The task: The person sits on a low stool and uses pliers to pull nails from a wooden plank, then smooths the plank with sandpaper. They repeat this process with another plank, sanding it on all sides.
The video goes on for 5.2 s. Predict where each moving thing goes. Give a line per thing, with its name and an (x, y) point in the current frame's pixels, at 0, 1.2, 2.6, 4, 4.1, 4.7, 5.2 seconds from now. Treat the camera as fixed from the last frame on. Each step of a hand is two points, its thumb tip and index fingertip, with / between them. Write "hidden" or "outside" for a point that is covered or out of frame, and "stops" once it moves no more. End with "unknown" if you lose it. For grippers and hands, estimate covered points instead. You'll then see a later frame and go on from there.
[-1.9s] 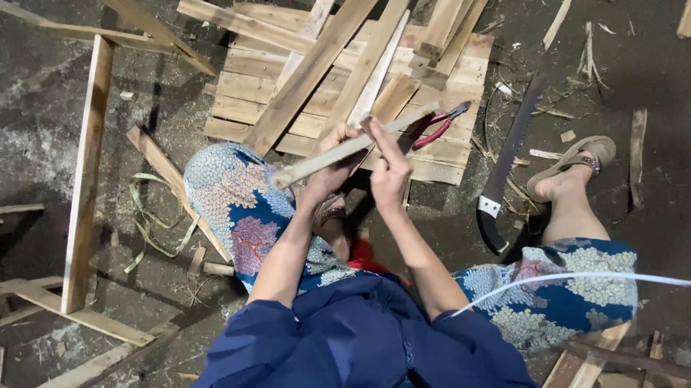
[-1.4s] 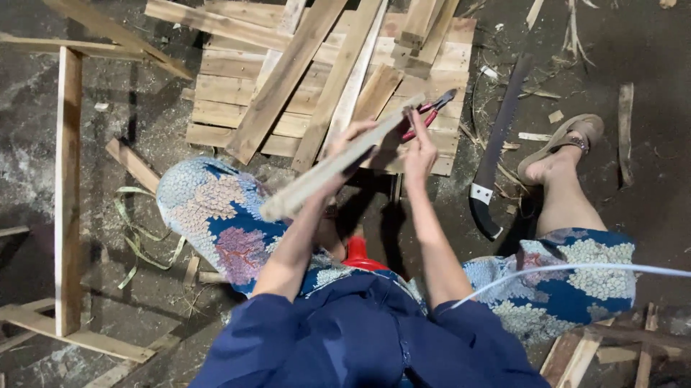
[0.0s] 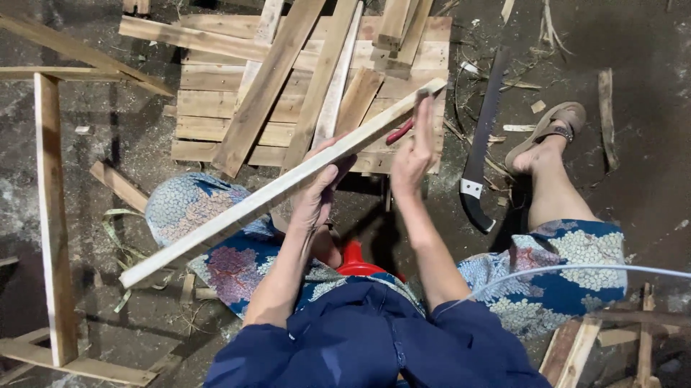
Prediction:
pale wooden plank: (297, 176) (300, 196) (296, 194) (296, 176) (297, 177) (279, 181) (287, 183)
small folded brown sandpaper: (422, 98) (412, 98) (410, 101) (386, 110) (395, 108) (398, 107) (429, 90)
left hand: (338, 165)/(334, 141) (349, 182)/(347, 159) (347, 175)/(345, 152) (337, 153)/(331, 127) (332, 154)/(328, 130) (309, 153)/(314, 130) (308, 158)/(313, 137)
right hand: (420, 132)/(432, 96) (421, 128)/(415, 95) (420, 132)/(417, 99) (378, 140)/(373, 117) (384, 139)/(381, 115) (400, 134)/(398, 106) (413, 129)/(423, 92)

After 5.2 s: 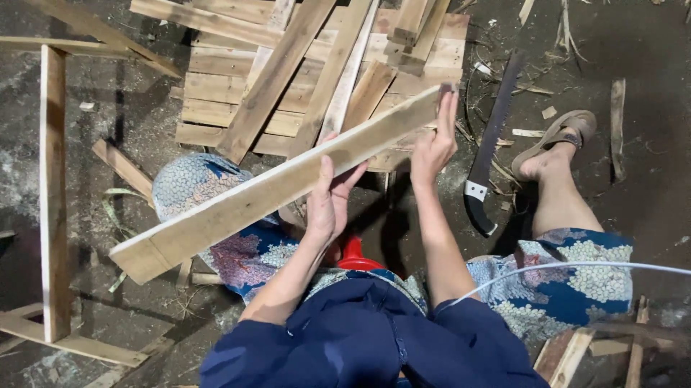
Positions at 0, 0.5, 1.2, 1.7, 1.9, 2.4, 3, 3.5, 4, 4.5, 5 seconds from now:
pale wooden plank: (300, 177) (294, 175) (354, 123) (351, 124) (351, 124) (353, 124) (354, 121) (356, 126) (362, 130) stops
small folded brown sandpaper: (447, 92) (400, 115) (416, 110) (367, 115) (400, 105) (380, 109) (394, 107) (371, 116) (377, 113) (347, 136) (348, 119)
left hand: (323, 153)/(329, 132) (325, 146)/(331, 125) (320, 126)/(308, 105) (318, 129)/(305, 101) (320, 131)/(300, 100) (325, 131)/(305, 97) (290, 132)/(300, 114) (310, 149)/(308, 101) (284, 149)/(317, 101) (287, 146)/(318, 99) (280, 144)/(311, 96)
right hand: (428, 131)/(441, 93) (400, 145)/(399, 110) (413, 149)/(414, 107) (380, 141)/(371, 108) (397, 138)/(389, 106) (382, 148)/(373, 112) (402, 133)/(399, 108) (372, 145)/(361, 122) (376, 150)/(371, 124) (351, 164)/(342, 144) (355, 156)/(342, 131)

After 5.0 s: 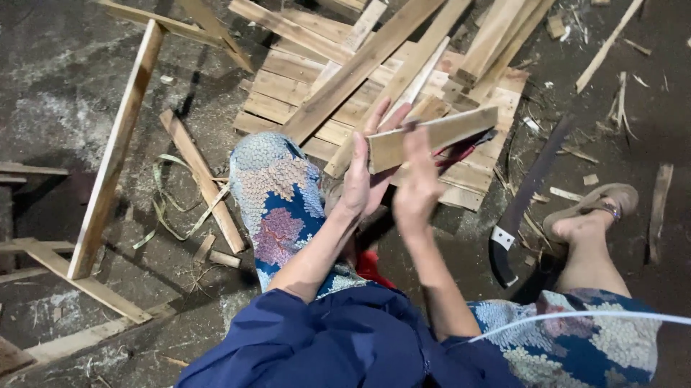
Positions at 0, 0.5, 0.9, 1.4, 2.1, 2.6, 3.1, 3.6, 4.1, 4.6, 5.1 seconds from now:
pale wooden plank: (432, 136) (435, 134) (433, 132) (443, 142) (445, 144) (445, 142) (445, 142) (440, 139) (436, 139) (440, 134) (442, 136)
small folded brown sandpaper: (412, 128) (415, 127) (450, 131) (416, 135) (409, 154) (410, 151) (385, 152) (383, 154) (476, 123) (478, 126) (508, 121)
left hand: (355, 132)/(389, 99) (352, 129)/(388, 94) (346, 130)/(371, 94) (375, 180)/(398, 133) (372, 181)/(375, 100) (376, 178)/(381, 104) (375, 172)/(383, 99) (367, 176)/(368, 96) (363, 176)/(371, 113) (365, 179)/(381, 122) (362, 179)/(381, 122)
right hand: (409, 164)/(405, 137) (408, 164)/(398, 139) (442, 163)/(444, 134) (431, 159)/(420, 137) (403, 175)/(387, 160) (421, 174)/(423, 146) (403, 176)/(387, 156) (409, 173)/(393, 149) (475, 149)/(475, 122) (477, 151)/(480, 125) (512, 148)/(513, 119)

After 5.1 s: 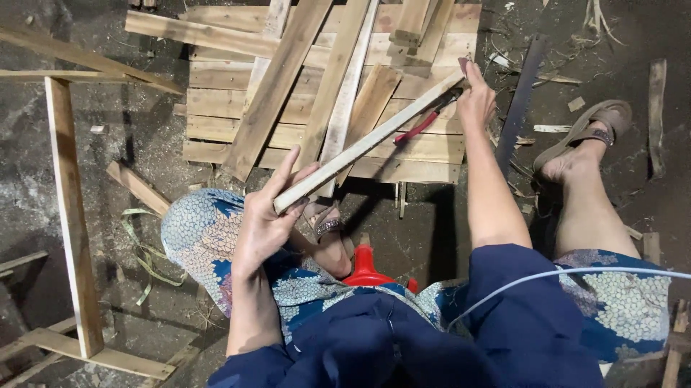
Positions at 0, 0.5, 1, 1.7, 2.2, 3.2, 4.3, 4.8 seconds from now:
pale wooden plank: (374, 138) (373, 140) (364, 144) (357, 141) (352, 137) (364, 147) (377, 158) (375, 161)
small folded brown sandpaper: (464, 66) (443, 80) (405, 97) (379, 114) (350, 127) (437, 98) (444, 122) (390, 136)
left hand: (300, 210)/(295, 147) (305, 201)/(292, 142) (304, 200)/(283, 143) (300, 192)/(266, 139) (291, 181)/(253, 138) (309, 205)/(305, 177) (320, 213)/(332, 207) (322, 200)/(338, 200)
right hand: (476, 96)/(469, 62) (436, 115)/(441, 82) (406, 124)/(402, 98) (383, 137)/(379, 110) (363, 151)/(351, 126) (448, 129)/(450, 103) (436, 141)/(447, 107) (388, 150)/(387, 135)

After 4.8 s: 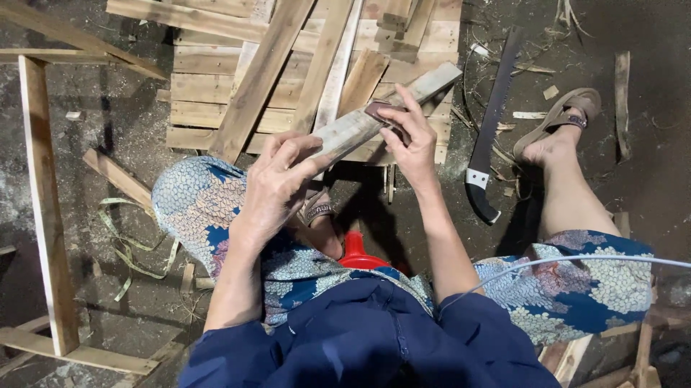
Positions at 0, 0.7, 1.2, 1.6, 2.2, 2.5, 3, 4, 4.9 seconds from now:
small folded brown sandpaper: (382, 111) (404, 93) (400, 96) (402, 91) (515, 106) (388, 113) (360, 107) (401, 97) (425, 86)
left hand: (321, 161)/(337, 160) (330, 165)/(337, 164) (330, 165)/(336, 164) (327, 166)/(339, 162) (329, 178)/(324, 141) (309, 157)/(314, 133) (302, 162)/(317, 126) (317, 160)/(332, 154) (302, 157)/(282, 110)
right hand: (381, 125)/(380, 110) (407, 115)/(389, 113) (380, 123)/(381, 120) (398, 118)/(395, 133) (517, 115)/(550, 98) (403, 117)/(397, 114) (342, 143)/(342, 144) (410, 125)/(404, 94) (425, 120)/(425, 90)

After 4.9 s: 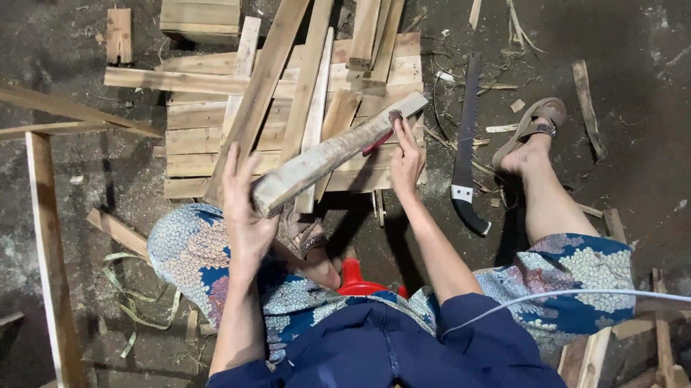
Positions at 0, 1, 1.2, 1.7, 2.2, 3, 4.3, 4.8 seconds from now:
pale wooden plank: (341, 149) (326, 152) (322, 153) (324, 152) (320, 151) (325, 147) (347, 152) (343, 159)
small folded brown sandpaper: (395, 116) (343, 136) (377, 122) (319, 149) (341, 129) (400, 96) (345, 138) (343, 139)
left hand: (285, 194)/(261, 156) (296, 194)/(263, 161) (296, 194)/(260, 161) (295, 192)/(255, 157) (288, 190)/(242, 155) (296, 193)/(249, 153) (310, 208)/(302, 161) (309, 210)/(295, 160)
right hand: (401, 147)/(395, 120) (356, 151)/(340, 130) (377, 146)/(367, 120) (340, 155)/(322, 142) (355, 147)/(336, 127) (401, 121)/(397, 91) (373, 152)/(346, 131) (366, 160)/(337, 143)

